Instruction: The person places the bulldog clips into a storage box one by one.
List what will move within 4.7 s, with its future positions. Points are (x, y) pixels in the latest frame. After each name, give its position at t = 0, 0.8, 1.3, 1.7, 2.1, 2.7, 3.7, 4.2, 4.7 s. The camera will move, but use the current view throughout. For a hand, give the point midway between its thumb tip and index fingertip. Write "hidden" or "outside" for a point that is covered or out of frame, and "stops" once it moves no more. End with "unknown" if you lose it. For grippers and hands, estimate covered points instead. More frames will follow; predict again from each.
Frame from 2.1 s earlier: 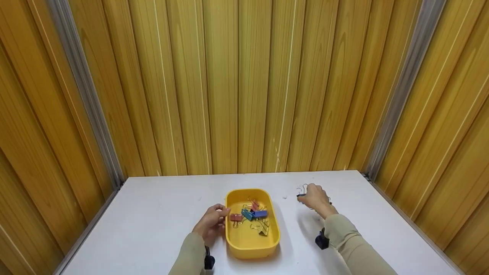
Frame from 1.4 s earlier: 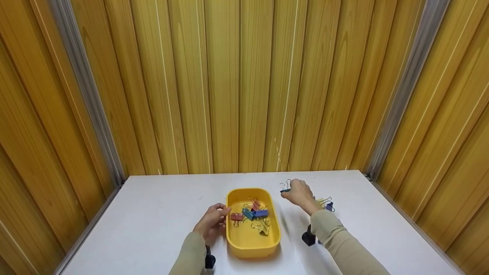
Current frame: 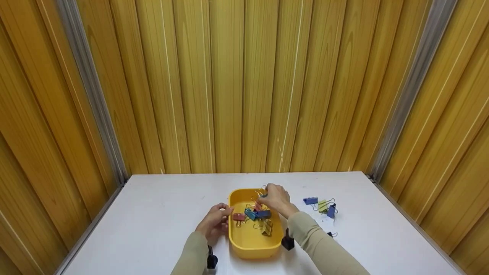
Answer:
teal bulldog clip: (263, 197) (262, 207) stops
blue bulldog clip: (330, 235) (330, 235) (330, 235) (330, 235) (328, 239) (330, 236) (322, 225) (310, 216) (297, 208)
right hand: (266, 199) (304, 196) (316, 217) (328, 237) (332, 235) (333, 231) (325, 228) (313, 219) (301, 212)

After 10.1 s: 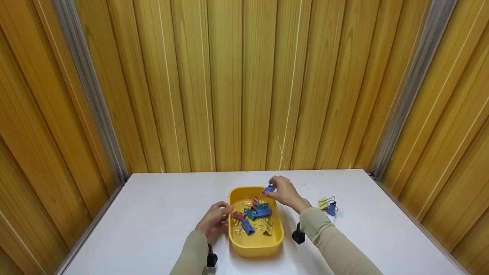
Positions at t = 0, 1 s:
blue bulldog clip: (269, 189) (253, 204)
right hand: (271, 192) (258, 193)

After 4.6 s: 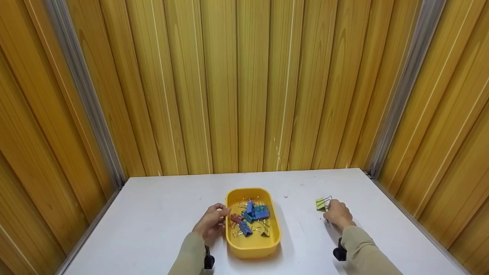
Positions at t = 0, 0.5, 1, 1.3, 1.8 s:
blue bulldog clip: (328, 209) (323, 201) (318, 193) (311, 189) (296, 187)
right hand: (333, 215) (330, 209) (321, 201) (313, 196) (299, 192)

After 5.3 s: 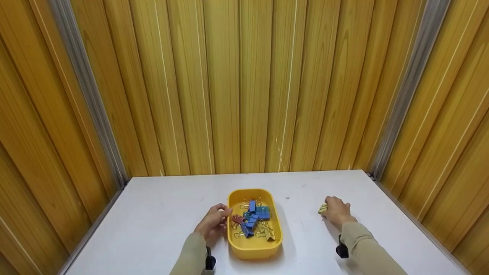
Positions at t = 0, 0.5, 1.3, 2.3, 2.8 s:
yellow bulldog clip: (323, 209) (321, 207) (314, 197) (300, 193) (290, 192)
right hand: (328, 212) (325, 210) (317, 199) (304, 195) (293, 194)

